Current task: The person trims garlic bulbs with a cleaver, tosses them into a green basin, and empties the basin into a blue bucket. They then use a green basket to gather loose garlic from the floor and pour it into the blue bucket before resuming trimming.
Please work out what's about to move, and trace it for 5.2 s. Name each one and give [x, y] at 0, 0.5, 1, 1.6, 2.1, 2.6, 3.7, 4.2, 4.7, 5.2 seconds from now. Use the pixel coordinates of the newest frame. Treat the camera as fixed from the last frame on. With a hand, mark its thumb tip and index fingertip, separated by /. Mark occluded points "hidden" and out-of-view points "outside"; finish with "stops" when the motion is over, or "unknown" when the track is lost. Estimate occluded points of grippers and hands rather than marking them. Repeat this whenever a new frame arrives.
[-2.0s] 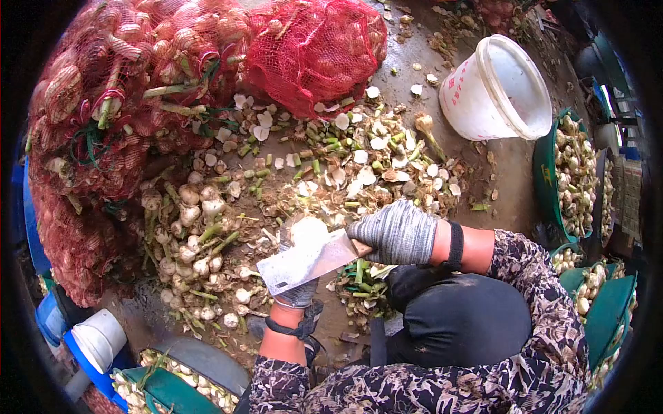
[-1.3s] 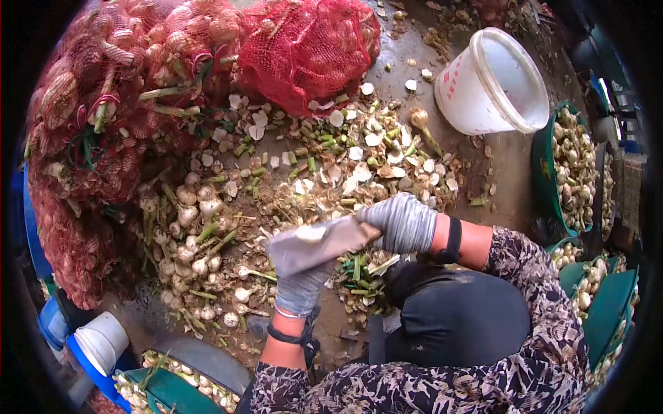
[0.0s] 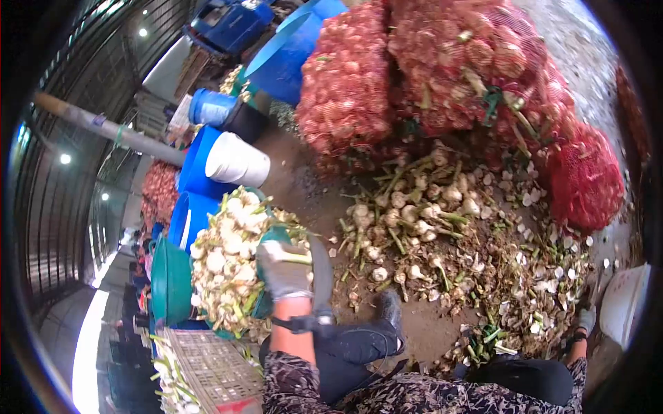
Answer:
steel cleaver: [596, 288] [585, 293] [548, 269] [542, 285] hidden [571, 274] [548, 294] stops
trimmed white garlic bulb: [276, 252] [180, 264] hidden hidden hidden hidden hidden hidden hidden hidden
brownish garlic bulb with stalk: hidden hidden [534, 278] [531, 276] [608, 276] hidden hidden hidden hidden hidden
left hand: [264, 243]/[284, 240] [179, 237]/[193, 237] [516, 286]/[526, 259] [522, 293]/[517, 292] [493, 296]/[493, 271] [440, 290]/[442, 276] [330, 358]/[348, 334] [410, 230]/[419, 227] [449, 303]/[458, 294] [310, 271]/[328, 259]
right hand: [585, 302]/[589, 296] [576, 305]/[581, 299] [546, 294]/[548, 299] [543, 310]/[550, 308] [621, 287]/[625, 281] [567, 298]/[574, 298] [403, 373]/[413, 363] [491, 259]/[491, 265] [482, 352]/[490, 348] unknown

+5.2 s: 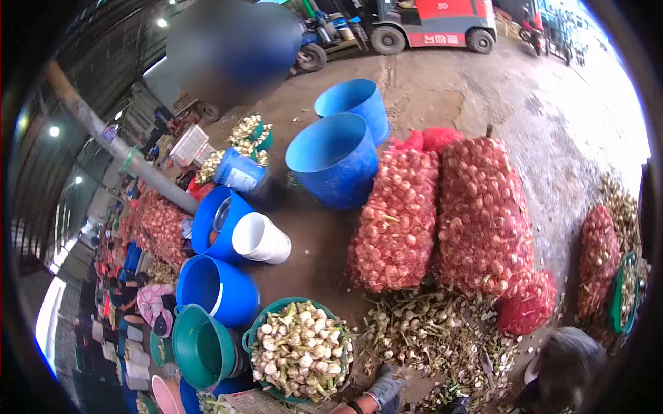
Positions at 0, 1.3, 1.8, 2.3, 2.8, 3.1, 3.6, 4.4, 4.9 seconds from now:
green plastic basin: [298, 350] [298, 350] [298, 350] [298, 350] [298, 350] [298, 350] [299, 351] [331, 348] [332, 346]
left hand: [404, 377]/[409, 371] outside/[286, 413] outside outside [291, 408]/[295, 407] [285, 408]/[288, 406] [296, 399]/[300, 400] [349, 379]/[353, 369] [338, 361]/[344, 356]
right hand: [521, 352]/[532, 311] outside outside outside [105, 394]/[100, 372] [122, 366]/[120, 355] [245, 309]/[250, 304] [243, 333]/[244, 329] [245, 344]/[243, 343]

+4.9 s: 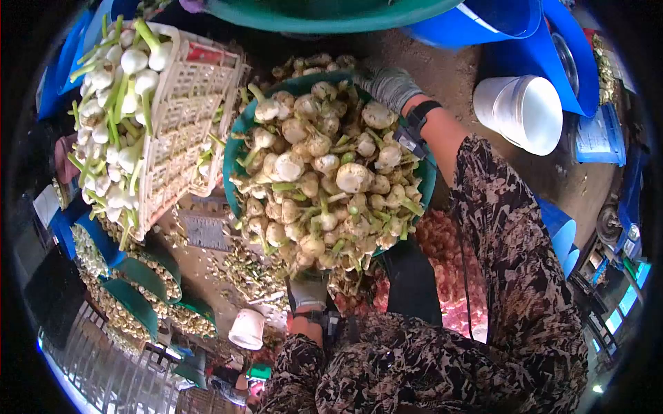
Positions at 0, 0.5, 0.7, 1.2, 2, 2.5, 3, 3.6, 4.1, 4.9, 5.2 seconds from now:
green plastic basin: [327, 171] [330, 171] [322, 184] [313, 189] [414, 173] [537, 183] [556, 190] [560, 209] [547, 236] [544, 248] [542, 253]
left hand: [310, 263]/[314, 252] [311, 265]/[311, 255] [320, 257]/[316, 247] [333, 197]/[334, 190] [542, 211]/[519, 198] [629, 245]/[614, 236] [640, 190]/[628, 189] [637, 212]/[629, 211] [618, 225]/[612, 222] [602, 260]/[599, 258] [587, 263]/[583, 262]
right hand: [354, 75]/[356, 58] [347, 72]/[352, 57] [348, 78]/[359, 67] [433, 140]/[432, 152] [568, 289]/[556, 286] [592, 326]/[583, 319] [587, 313]/[579, 308] [574, 306]/[571, 300] [563, 315]/[562, 315] [572, 310]/[571, 305] [580, 315]/[580, 307]

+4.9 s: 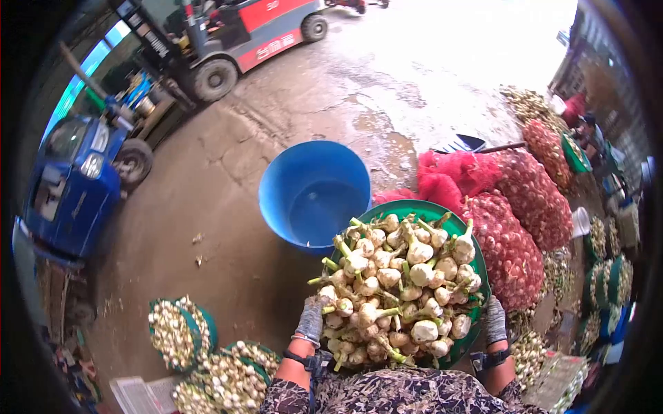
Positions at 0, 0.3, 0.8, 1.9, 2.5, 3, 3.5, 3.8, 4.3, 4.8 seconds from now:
green plastic basin: [404, 285] [383, 253] [343, 220] [332, 176] [330, 189] [321, 171] [300, 140] [267, 155] [175, 198] [185, 279]
left hand: [324, 294]/[328, 293] [314, 248]/[325, 251] [296, 226]/[310, 232] [331, 196]/[330, 199] [316, 199]/[315, 199] [297, 172]/[298, 177] [261, 142]/[263, 149] [231, 155]/[240, 153] [142, 217]/[149, 216] [171, 281]/[173, 281]
right hand: [489, 296]/[483, 299] [468, 268]/[461, 280] [389, 175]/[394, 195] [327, 185]/[323, 196] [349, 267]/[357, 275] [368, 276]/[375, 285] [360, 275]/[367, 283] [356, 274]/[365, 280] [321, 288]/[331, 292] [262, 268]/[273, 271]

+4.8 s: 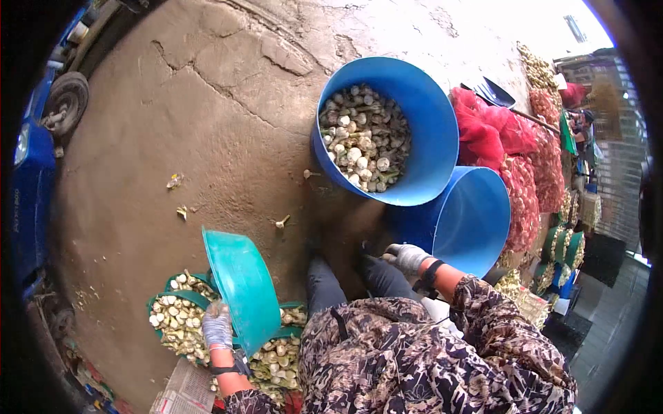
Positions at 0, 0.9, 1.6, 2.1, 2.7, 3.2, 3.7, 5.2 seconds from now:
green plastic basin: [242, 290] [233, 270] [237, 260] [240, 260] [322, 212] [565, 216] [572, 264] [576, 236]
small garlic bulb with stem: [309, 174] [299, 171] [313, 157] [337, 135] hidden hidden hidden hidden
small garlic bulb with stem: [281, 224] [281, 224] [285, 224] [346, 134] hidden hidden hidden hidden
left hand: [225, 303]/[223, 298] [244, 302]/[237, 307] [250, 287]/[249, 291] [236, 291]/[237, 291] [317, 253]/[305, 235] [530, 256]/[522, 241] [594, 259]/[592, 245] [578, 235]/[578, 231]
right hand: [386, 255]/[390, 252] [303, 179]/[305, 167] [286, 226]/[284, 223] [338, 154]/[337, 135] [446, 332]/[441, 331] [394, 362]/[385, 363] [411, 360]/[406, 359] [488, 348]/[483, 348]

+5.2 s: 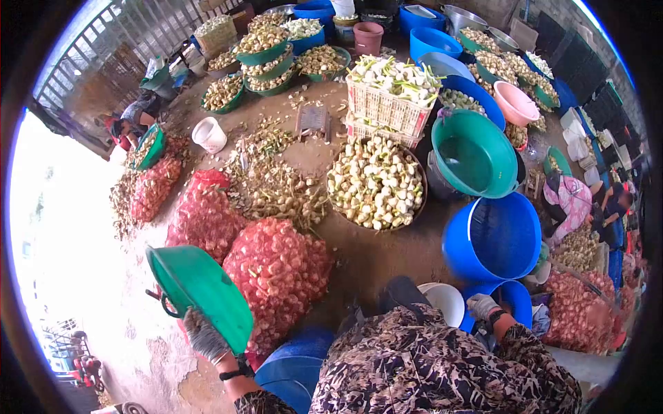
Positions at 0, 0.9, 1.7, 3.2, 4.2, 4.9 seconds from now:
green plastic basin: [200, 298] [197, 250] [190, 253] [202, 185] [254, 127] [354, 155]
left hand: [196, 312]/[191, 308] [203, 245]/[205, 247] [211, 247]/[212, 251] [209, 171]/[211, 180] [259, 107]/[264, 114] [341, 137]/[346, 141]
right hand: [467, 300]/[467, 301] [410, 155]/[417, 166] [346, 108]/[352, 112] [252, 61]/[257, 62] [230, 84]/[231, 86] [257, 79]/[257, 80]

